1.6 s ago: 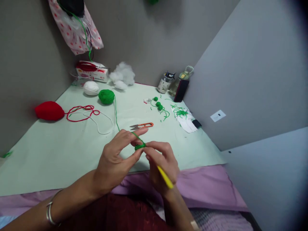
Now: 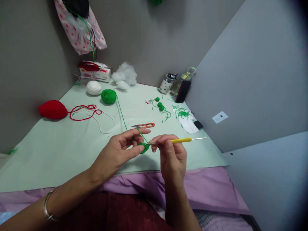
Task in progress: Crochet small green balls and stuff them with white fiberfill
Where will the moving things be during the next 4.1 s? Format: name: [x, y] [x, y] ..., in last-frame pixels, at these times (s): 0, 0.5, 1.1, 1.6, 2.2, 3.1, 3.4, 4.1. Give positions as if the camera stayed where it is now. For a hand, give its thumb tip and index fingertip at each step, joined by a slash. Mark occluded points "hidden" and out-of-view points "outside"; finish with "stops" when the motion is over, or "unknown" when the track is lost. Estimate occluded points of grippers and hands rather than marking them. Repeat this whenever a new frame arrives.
yellow-handled crochet hook: [179, 141] [183, 159] [165, 174] [184, 150] [179, 152] [179, 143] [179, 140] [181, 142]
left hand: [148, 145]/[152, 131] [146, 144]/[151, 133] [143, 145]/[148, 132] [149, 143]/[152, 128] [153, 146]/[155, 132] [152, 144]/[156, 131] [151, 146]/[154, 132] [152, 150]/[153, 132]
right hand: [167, 139]/[158, 142] [161, 150]/[152, 149] [150, 152]/[142, 150] [167, 145]/[160, 147] [159, 145]/[153, 145] [166, 140]/[159, 141] [169, 138]/[162, 142] [170, 139]/[162, 144]

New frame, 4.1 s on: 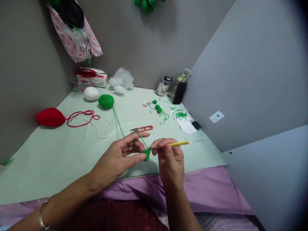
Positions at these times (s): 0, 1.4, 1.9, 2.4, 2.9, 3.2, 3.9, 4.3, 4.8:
yellow-handled crochet hook: [177, 144] [183, 160] [186, 165] [181, 149] [176, 157] [179, 150] [184, 155] [188, 161] [183, 159]
small green crocheted piece: [146, 154] [144, 150] [142, 147] [146, 153] [147, 155] [148, 153] [144, 150] [144, 151] [141, 151]
left hand: [149, 154]/[150, 135] [146, 151]/[150, 135] [148, 145]/[150, 131] [149, 148]/[153, 138] [152, 152]/[152, 130] [151, 150]/[152, 132] [148, 149]/[149, 135] [147, 150]/[148, 138] [142, 150]/[145, 140]
right hand: [167, 142]/[159, 147] [159, 153]/[153, 155] [163, 153]/[157, 150] [165, 145]/[159, 145] [158, 151]/[153, 150] [164, 147]/[158, 146] [165, 151]/[158, 152] [165, 155]/[158, 155] [161, 155]/[153, 155]

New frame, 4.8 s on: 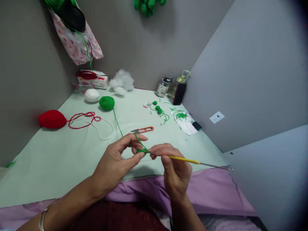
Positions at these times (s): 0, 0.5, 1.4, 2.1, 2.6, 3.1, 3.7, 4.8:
yellow-handled crochet hook: [184, 160] [157, 186] [167, 187] [186, 166] [185, 161] [182, 161] [179, 154] [186, 154]
small green crocheted piece: [142, 152] [138, 147] [148, 151] [144, 151] [142, 153] [145, 156] stops
left hand: [143, 151]/[146, 141] [139, 148]/[145, 138] [153, 154]/[151, 138] [148, 150]/[147, 130] [146, 150]/[150, 133] [151, 152]/[151, 130] [154, 154]/[155, 137] [147, 155]/[151, 137]
right hand: [162, 156]/[154, 156] [146, 158]/[137, 157] [152, 160]/[148, 155] [164, 157]/[157, 156] [165, 155]/[157, 154] [160, 154]/[153, 154] [161, 150]/[155, 151] [167, 153]/[162, 156]

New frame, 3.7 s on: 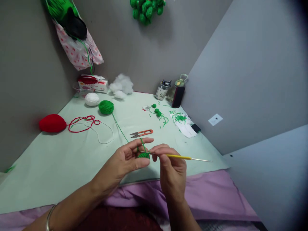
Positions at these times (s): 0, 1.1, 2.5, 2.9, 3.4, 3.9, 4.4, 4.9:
yellow-handled crochet hook: [177, 157] [184, 157] [164, 181] [174, 158] [177, 149] [184, 161] [173, 185] [158, 191]
left hand: [152, 157]/[154, 140] [146, 159]/[150, 140] [150, 156]/[150, 138] [151, 156]/[152, 139] [148, 160]/[152, 142] [146, 159]/[151, 143] [140, 153]/[148, 146] [143, 154]/[144, 130]
right hand: [159, 153]/[154, 154] [165, 156]/[160, 159] [150, 161]/[145, 155] [158, 152]/[152, 152] [166, 149]/[159, 154] [163, 158]/[155, 160] [152, 163]/[144, 163] [148, 161]/[141, 157]

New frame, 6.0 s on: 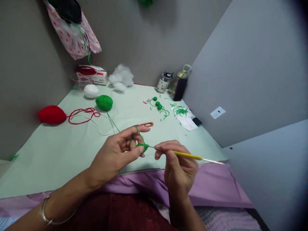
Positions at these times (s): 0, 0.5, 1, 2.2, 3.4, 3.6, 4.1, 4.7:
yellow-handled crochet hook: [187, 155] [177, 150] [178, 139] [176, 145] [184, 153] [181, 161] [187, 154] [186, 152]
small green crocheted piece: [143, 148] [148, 152] [143, 150] [147, 152] [144, 152] [143, 150] [142, 147] [140, 144]
left hand: [146, 147]/[151, 131] [152, 147]/[154, 130] [148, 152]/[156, 131] [151, 147]/[153, 128] [146, 151]/[150, 129] [145, 150]/[150, 138] [147, 144]/[150, 129] [148, 142]/[151, 133]
right hand: [168, 149]/[162, 149] [159, 146]/[153, 145] [168, 140]/[161, 144] [160, 143]/[154, 143] [162, 150]/[155, 150] [157, 155]/[149, 154] [165, 148]/[159, 147] [162, 146]/[158, 144]

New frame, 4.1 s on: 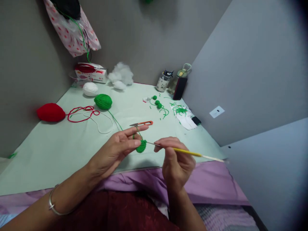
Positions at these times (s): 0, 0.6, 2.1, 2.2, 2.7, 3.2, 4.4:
yellow-handled crochet hook: [186, 152] [185, 150] [139, 120] stops
small green crocheted piece: [141, 146] [140, 143] [142, 101] [143, 100] [174, 82] [176, 81] [153, 81]
green yarn ball: [103, 101] [103, 101] [103, 101] [103, 101] [117, 106] [116, 95] [111, 92]
left hand: [147, 142]/[150, 128] [147, 140]/[150, 132] [143, 97]/[139, 101] [144, 94]/[141, 98] [116, 112]/[120, 106] [114, 100]/[117, 96] [146, 96]/[146, 94]
right hand: [165, 147]/[159, 145] [161, 144]/[157, 142] [141, 102]/[139, 98] [142, 100]/[140, 97] [174, 76]/[175, 79] [177, 78]/[177, 80] [148, 83]/[149, 83]

